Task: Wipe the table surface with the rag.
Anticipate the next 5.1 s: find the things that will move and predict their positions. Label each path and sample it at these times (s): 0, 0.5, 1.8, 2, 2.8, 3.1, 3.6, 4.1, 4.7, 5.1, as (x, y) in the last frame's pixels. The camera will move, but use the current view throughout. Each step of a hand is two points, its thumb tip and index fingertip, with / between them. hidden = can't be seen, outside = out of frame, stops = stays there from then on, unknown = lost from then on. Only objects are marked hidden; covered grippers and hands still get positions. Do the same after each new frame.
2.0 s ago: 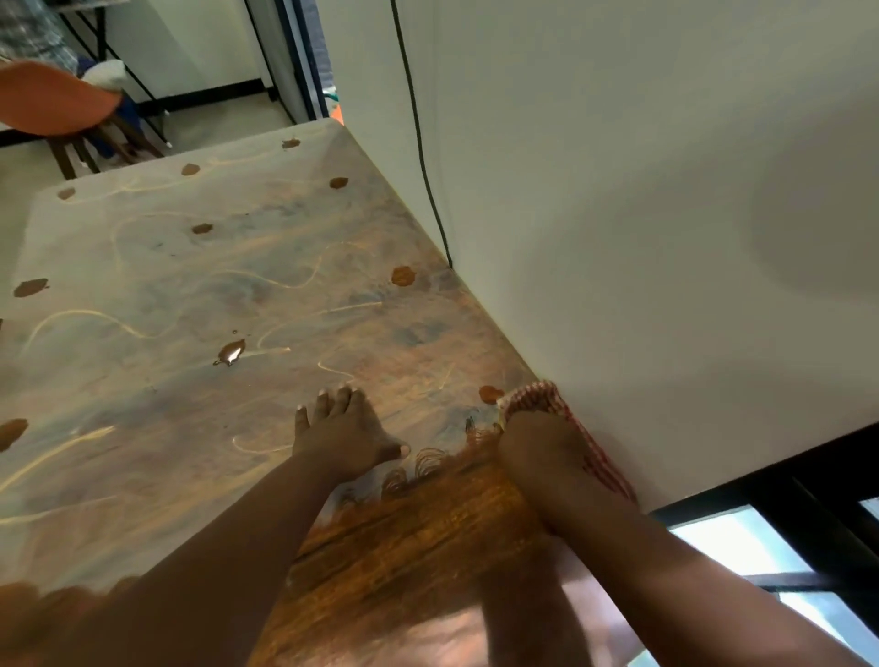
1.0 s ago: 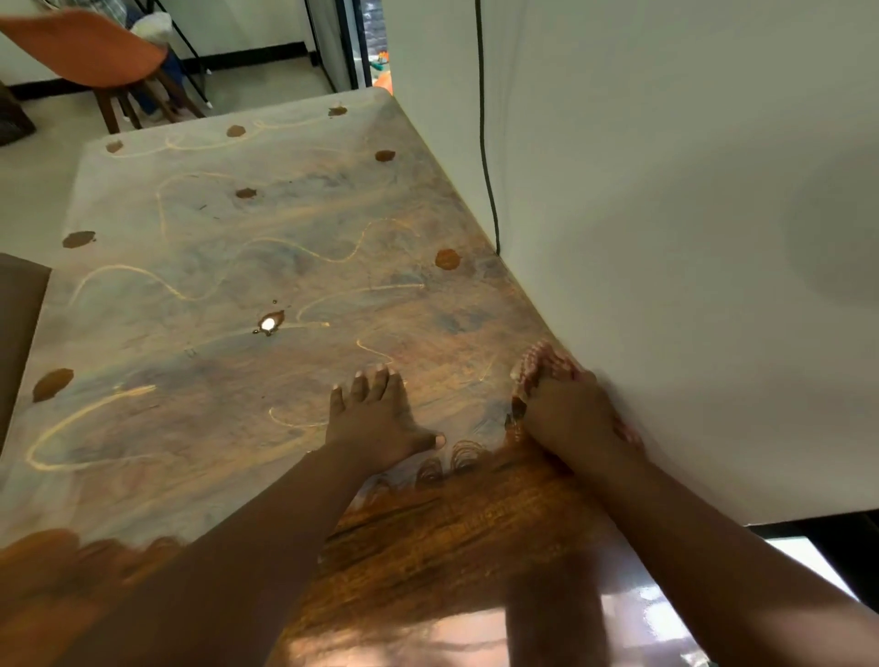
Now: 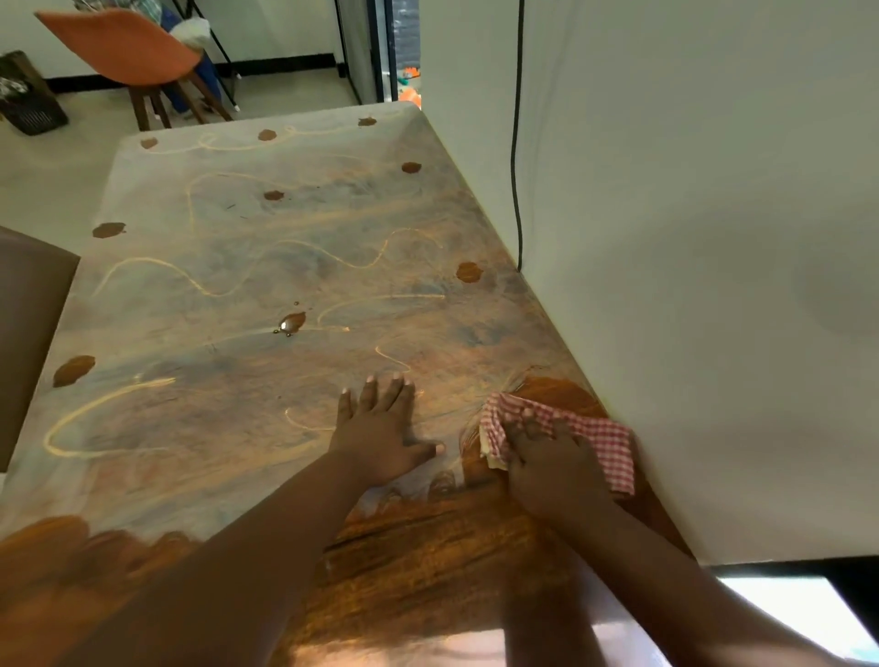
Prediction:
red and white checkered rag: (560, 435) (536, 451) (441, 473) (432, 443) (348, 511) (308, 471) (229, 494) (239, 462) (136, 479) (121, 520)
left hand: (442, 443)/(410, 375) (425, 426)/(410, 377) (395, 410)/(402, 383) (373, 402)/(382, 383) (246, 442)/(244, 395) (234, 431)/(245, 393) (214, 433)/(237, 406) (205, 429)/(231, 411) (69, 475)/(82, 429) (82, 445)/(108, 403)
right hand: (504, 449)/(506, 409) (485, 470)/(479, 431) (403, 526)/(388, 482) (377, 475)/(376, 434) (298, 569)/(296, 511) (245, 511)/(261, 462) (159, 543)/(178, 493) (155, 505)/(177, 462) (22, 545)/(72, 488) (52, 569)/(83, 511)

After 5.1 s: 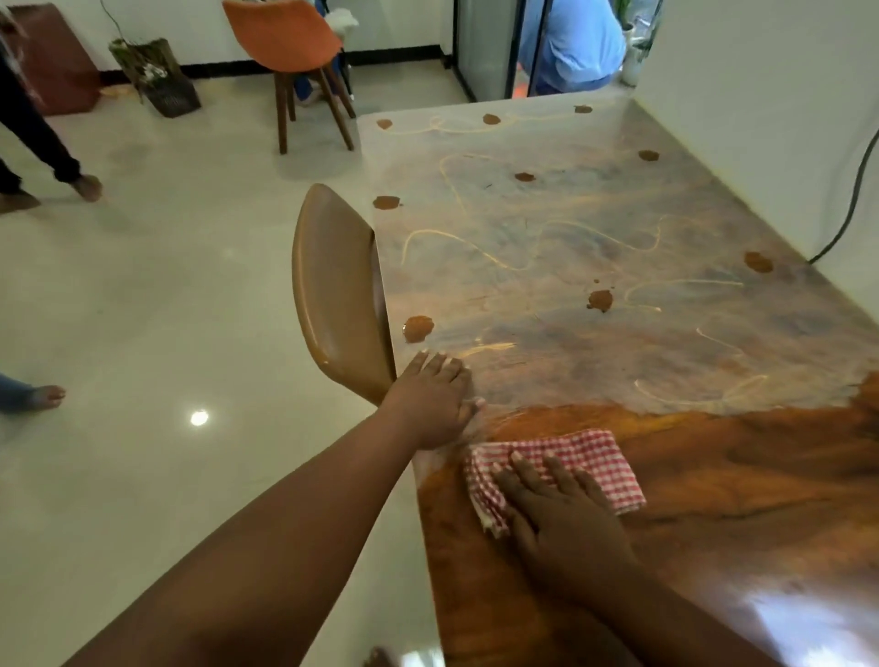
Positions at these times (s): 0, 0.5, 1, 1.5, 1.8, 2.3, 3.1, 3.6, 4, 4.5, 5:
red and white checkered rag: (554, 468) (503, 469) (489, 454) (468, 434) (497, 404) (507, 386) (573, 427) (613, 408) (607, 387) (646, 385) (677, 378)
left hand: (479, 397)/(468, 361) (474, 371)/(461, 376) (484, 369)/(458, 374) (496, 357)/(510, 330) (492, 348)/(511, 325) (512, 329)/(528, 315) (553, 333)/(564, 306) (575, 345)/(580, 312) (576, 314)/(580, 281) (599, 313)/(605, 279) (632, 321)/(640, 288)
right hand: (505, 504)/(495, 457) (453, 506)/(450, 462) (443, 493)/(437, 448) (409, 467)/(416, 449) (441, 404)/(461, 377) (449, 383)/(471, 362) (519, 451)/(518, 433) (569, 425)/(563, 393) (559, 401)/(559, 374) (594, 389)/(600, 364) (622, 377)/(628, 355)

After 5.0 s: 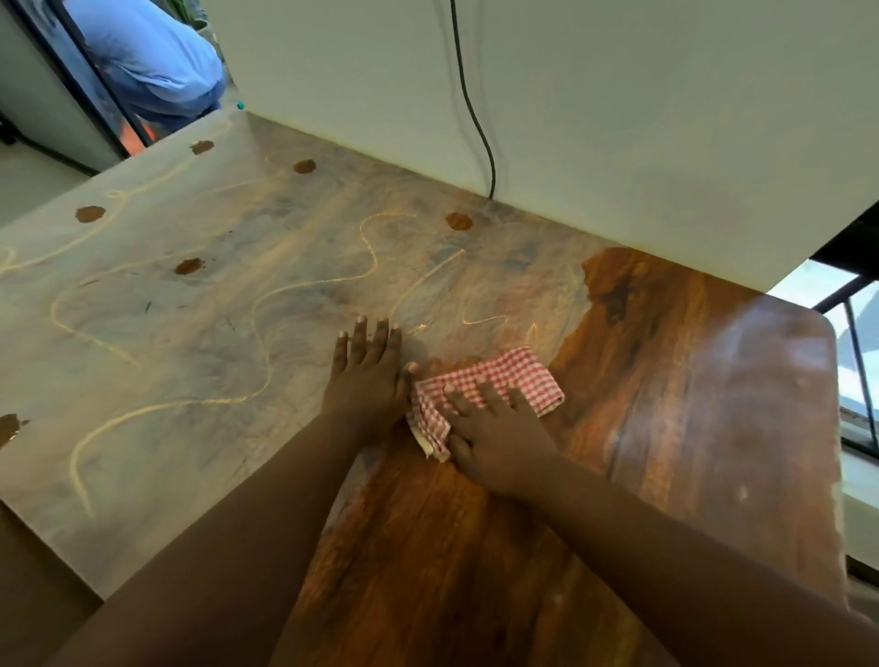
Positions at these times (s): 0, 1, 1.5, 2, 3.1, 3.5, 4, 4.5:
red and white checkered rag: (485, 389) (517, 326) (544, 300) (578, 303) (585, 258) (599, 258) (618, 256) (584, 247)
left hand: (412, 363)/(394, 321) (455, 290)/(448, 262) (475, 283)/(474, 248) (472, 281)/(471, 249) stops
right hand: (445, 431)/(433, 396) (470, 348)/(469, 320) (498, 315)/(500, 290) (532, 317)/(534, 290) (539, 263)/(547, 245) (560, 268)/(563, 248) (571, 250)/(587, 235) (549, 265)/(544, 245)

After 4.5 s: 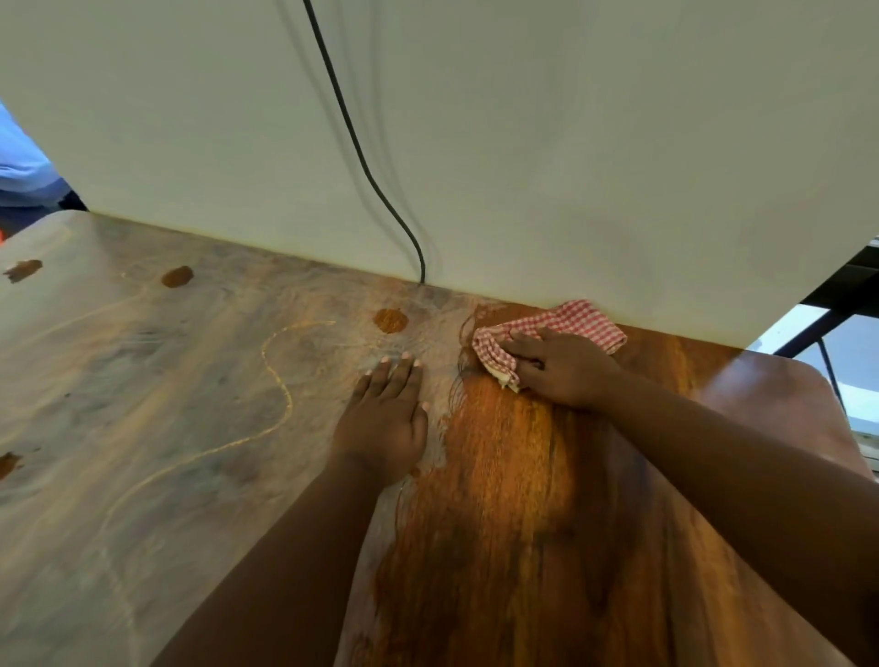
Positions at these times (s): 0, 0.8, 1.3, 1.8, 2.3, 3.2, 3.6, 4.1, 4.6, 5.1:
red and white checkered rag: (547, 333) (508, 307) (505, 305) (507, 316) (459, 296) (447, 287) (473, 318) (482, 354) (466, 397) (448, 431)
left hand: (422, 398)/(417, 353) (423, 398)/(417, 353) (425, 399)/(405, 351) (424, 399)/(398, 348) (426, 402)/(402, 349) (425, 396)/(396, 350) (446, 405)/(388, 348) (450, 436)/(379, 344) (401, 469)/(342, 375) (350, 434)/(318, 383)
right hand: (512, 361)/(499, 334) (455, 312)/(462, 295) (445, 301)/(455, 296) (452, 324)/(455, 303) (407, 306)/(413, 293) (419, 312)/(416, 291) (452, 353)/(436, 321) (456, 397)/(439, 363) (438, 440)/(418, 400) (416, 484)/(404, 437)

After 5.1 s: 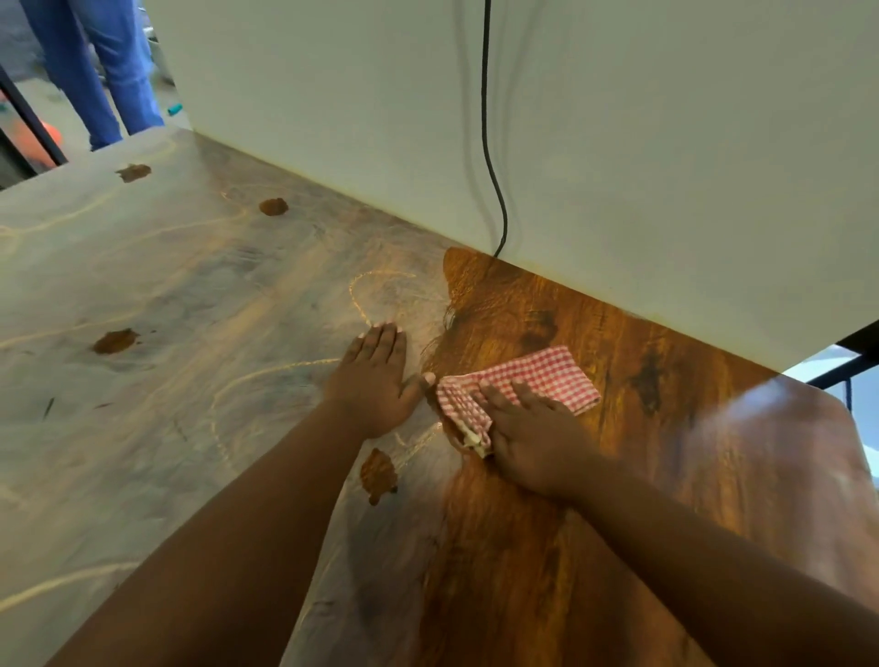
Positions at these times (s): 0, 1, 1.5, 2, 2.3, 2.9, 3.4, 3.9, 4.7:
red and white checkered rag: (518, 386) (468, 479) (444, 502) (414, 565) (431, 520) (379, 617) outside outside outside
left hand: (428, 373)/(400, 326) (398, 370)/(394, 328) (398, 371)/(393, 329) (369, 406)/(361, 358) (350, 432)/(339, 381) (310, 486)/(300, 428) (293, 500)/(291, 438) (276, 517)/(282, 451) (272, 519)/(280, 453)
right hand: (485, 426)/(473, 386) (429, 540)/(406, 478) (404, 575)/(379, 506) (361, 662)/(339, 576) (360, 584)/(358, 507) outside/(286, 613) outside/(256, 638) outside outside

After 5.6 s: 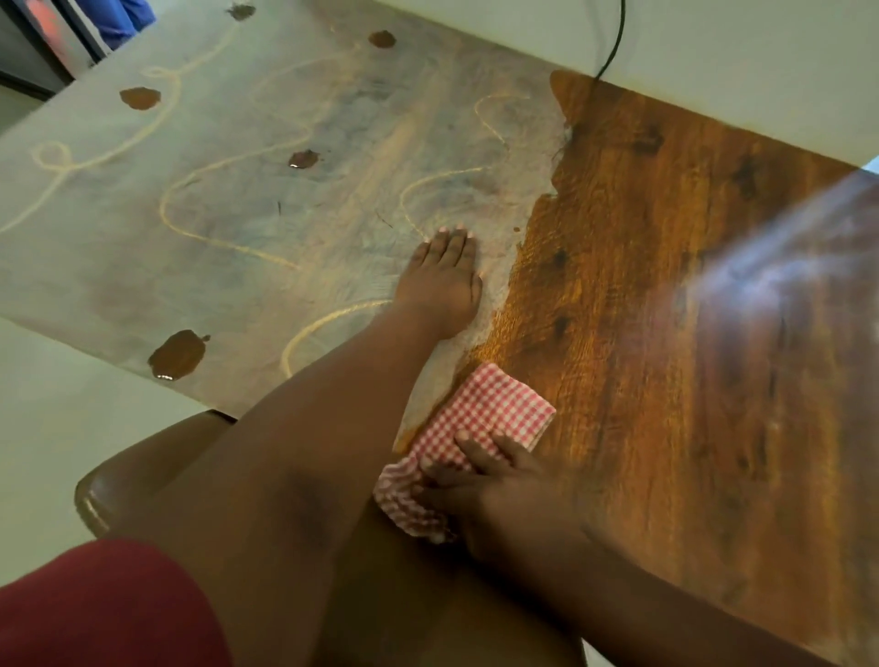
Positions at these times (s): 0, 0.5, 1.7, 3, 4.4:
red and white checkered rag: (464, 440) (462, 419) (460, 325) (503, 259) (574, 154)
left hand: (478, 270)/(467, 232) (479, 272)/(470, 233) (397, 288)/(383, 241) (417, 247)/(408, 210) (462, 185)/(461, 147)
right hand: (445, 514)/(411, 485) (461, 495)/(427, 474) (457, 387)/(423, 377) (492, 306)/(459, 292) (540, 179)/(523, 160)

